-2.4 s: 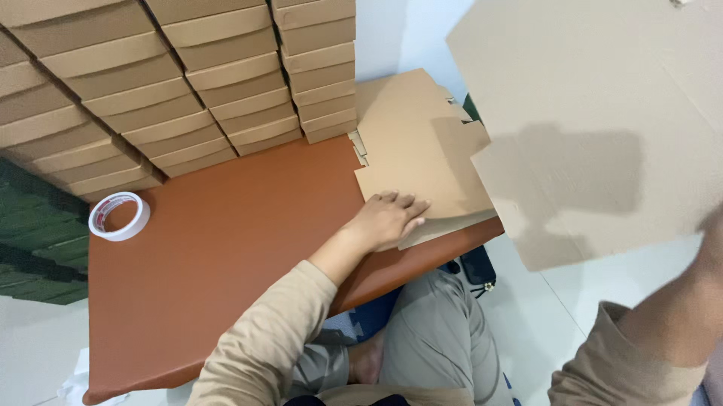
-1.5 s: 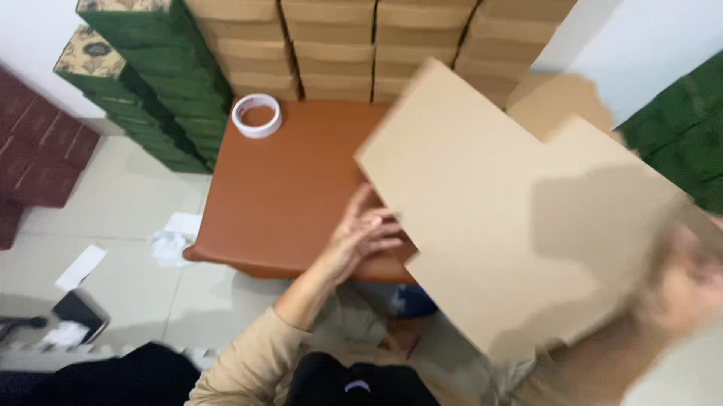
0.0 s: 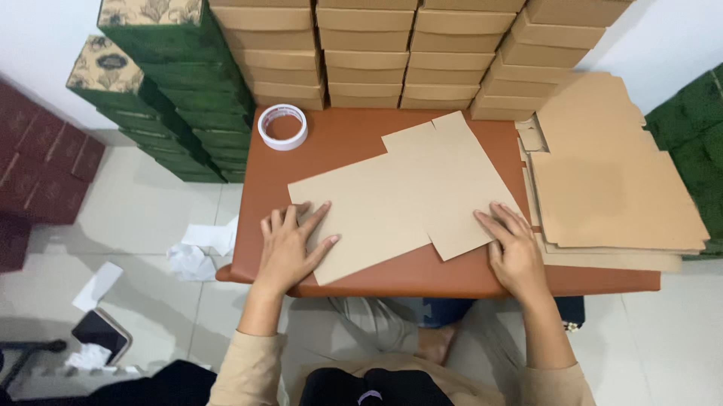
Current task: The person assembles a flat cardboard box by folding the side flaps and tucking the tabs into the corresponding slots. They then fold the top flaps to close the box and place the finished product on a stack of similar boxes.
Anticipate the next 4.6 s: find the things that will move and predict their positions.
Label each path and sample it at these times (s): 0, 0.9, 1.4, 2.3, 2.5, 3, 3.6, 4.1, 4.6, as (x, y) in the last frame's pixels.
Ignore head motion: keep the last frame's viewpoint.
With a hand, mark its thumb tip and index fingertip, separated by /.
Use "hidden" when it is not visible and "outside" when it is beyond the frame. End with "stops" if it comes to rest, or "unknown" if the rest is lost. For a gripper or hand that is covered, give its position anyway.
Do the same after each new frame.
flat brown cardboard box blank: (407, 197) (416, 199) (409, 201) (420, 210) (425, 194) (414, 198) (419, 189) (422, 180) (418, 179)
left hand: (334, 242)/(329, 210) (323, 223)/(320, 195) (324, 230)/(317, 192) (305, 229)/(317, 209) (303, 242)/(312, 218) (344, 246)/(321, 223) (385, 253)/(361, 235) (391, 286)/(387, 284) (388, 271)/(388, 271)
right hand: (495, 240)/(473, 215) (477, 247)/(481, 217) (470, 262)/(467, 211) (456, 299)/(468, 227) (484, 262)/(474, 208) (500, 225)/(498, 196) (444, 311)/(439, 301) (447, 280)/(443, 276) (414, 297)/(404, 273)

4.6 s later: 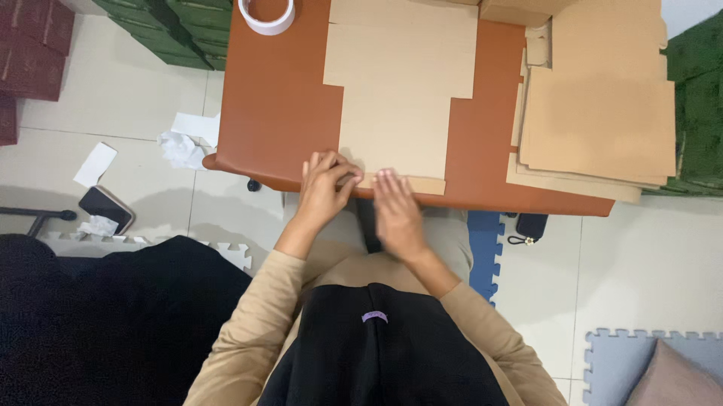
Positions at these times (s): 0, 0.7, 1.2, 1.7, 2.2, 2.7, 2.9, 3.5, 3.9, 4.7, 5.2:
flat brown cardboard box blank: (396, 92) (397, 90) (396, 120) (398, 105) (396, 96) (398, 98) (399, 97) (423, 101) (423, 125) (400, 122) (407, 106)
left hand: (358, 178)/(358, 178) (363, 196)/(358, 178) (350, 190)/(346, 191) (358, 134)/(342, 133) (359, 135)/(365, 113) (352, 133)/(357, 104) (353, 131)/(358, 103) (360, 141)/(341, 127) (357, 177)/(345, 140) (368, 151)/(356, 105) (357, 195)/(368, 181)
right hand: (379, 203)/(372, 182) (424, 207)/(422, 187) (441, 204)/(432, 198) (443, 120)/(447, 121) (404, 127)/(408, 105) (367, 153)/(378, 118) (402, 157)/(414, 124) (392, 188)/(414, 162) (430, 211)/(448, 154) (412, 209)/(398, 181) (435, 194)/(415, 179)

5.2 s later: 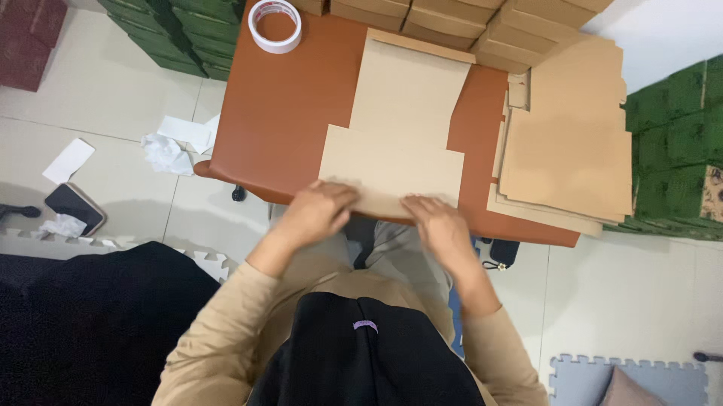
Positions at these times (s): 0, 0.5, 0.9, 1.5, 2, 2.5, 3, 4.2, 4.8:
flat brown cardboard box blank: (401, 133) (401, 126) (404, 124) (401, 126) (398, 163) (399, 142) (396, 147) (385, 156) (352, 167)
left hand: (348, 211)/(358, 199) (349, 169)/(348, 153) (336, 163)/(350, 158) (344, 175)/(351, 158) (318, 197)/(333, 191) (335, 145)/(324, 151) (351, 160)/(371, 141) (338, 155)/(311, 105) (368, 224)/(386, 191)
right hand: (421, 217)/(402, 201) (416, 187)/(413, 168) (323, 203)/(346, 165) (403, 218)/(419, 173) (446, 222)/(439, 214) (442, 159)/(460, 147) (424, 174)/(423, 148) (430, 190)/(439, 156) (423, 185)/(422, 190)

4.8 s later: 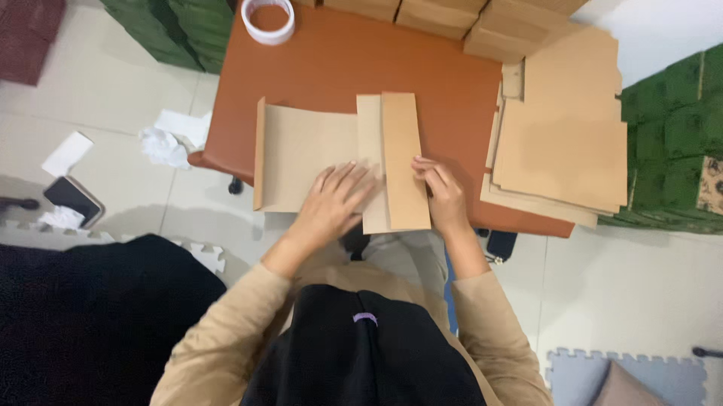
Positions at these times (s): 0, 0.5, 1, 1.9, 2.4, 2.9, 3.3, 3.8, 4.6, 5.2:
flat brown cardboard box blank: (345, 158) (359, 145) (362, 137) (362, 130) (364, 130) (366, 132) (364, 131) (365, 130) (392, 158) (409, 220)
left hand: (362, 216)/(379, 182) (350, 188)/(370, 178) (360, 198)/(365, 191) (359, 156)/(367, 152) (358, 157)/(367, 153) (411, 206)/(412, 189) (415, 186)/(412, 178) (412, 180)/(419, 166) (399, 231)/(416, 209) (373, 237)/(359, 244)
right hand: (415, 176)/(414, 180) (430, 220)/(433, 197) (401, 207)/(397, 195) (384, 201)/(376, 182) (379, 220)/(381, 194) (436, 205)/(429, 196) (435, 181)/(453, 157) (409, 201)/(413, 187) (465, 233)/(462, 215) (451, 226)/(458, 208)

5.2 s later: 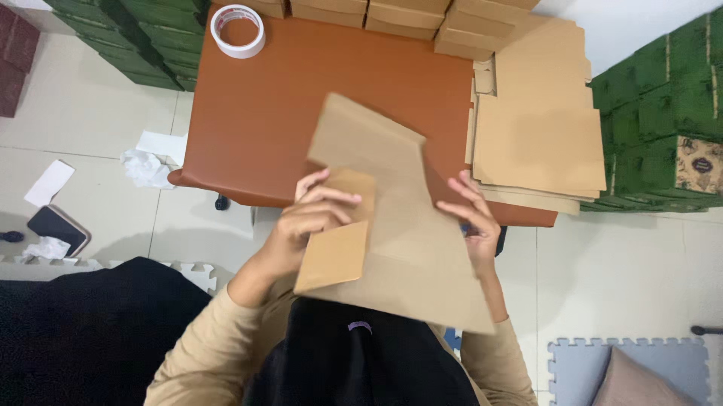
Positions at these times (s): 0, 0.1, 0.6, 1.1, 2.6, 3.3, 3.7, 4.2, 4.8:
flat brown cardboard box blank: (390, 220) (395, 214) (393, 155) (387, 150) (383, 153) (385, 149) (382, 151) (389, 155) (380, 163)
left hand: (354, 240)/(341, 248) (351, 210)/(347, 212) (292, 197)/(303, 165) (341, 188)/(339, 186) (294, 217)/(307, 194) (303, 185)/(292, 187) (297, 176)/(293, 176) (294, 174)/(293, 162) (374, 196)/(384, 181)
right hand: (434, 223)/(439, 204) (444, 210)/(443, 201) (384, 197)/(382, 191) (380, 183)/(383, 178) (338, 214)/(328, 192) (327, 185)/(329, 177) (325, 205)/(316, 188) (305, 216)/(289, 202) (393, 222)/(397, 200)

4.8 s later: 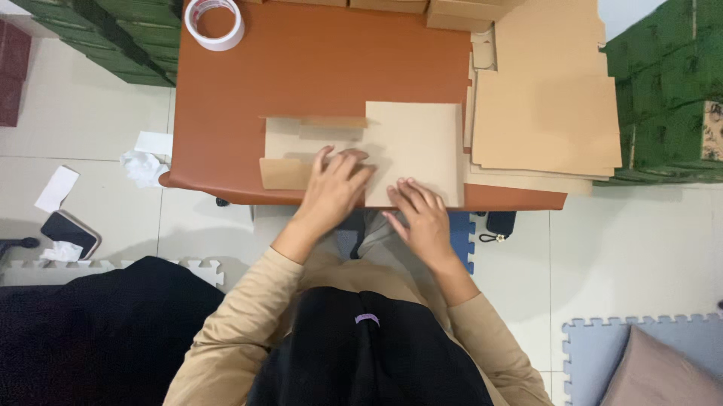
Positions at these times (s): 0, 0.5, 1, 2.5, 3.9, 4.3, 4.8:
flat brown cardboard box blank: (367, 152) (369, 147) (369, 141) (326, 146) (328, 140) (330, 136) (328, 144)
left hand: (363, 187)/(372, 172) (355, 181)/(355, 178) (365, 181)/(366, 177) (319, 197)/(315, 190) (353, 178)/(353, 167) (350, 175)/(350, 166) (361, 163)/(362, 116)
right hand: (385, 213)/(387, 190) (387, 189)/(392, 187) (384, 188)/(383, 183) (397, 209)/(392, 199) (361, 207)/(356, 185) (412, 215)/(405, 195) (404, 134)/(410, 88)

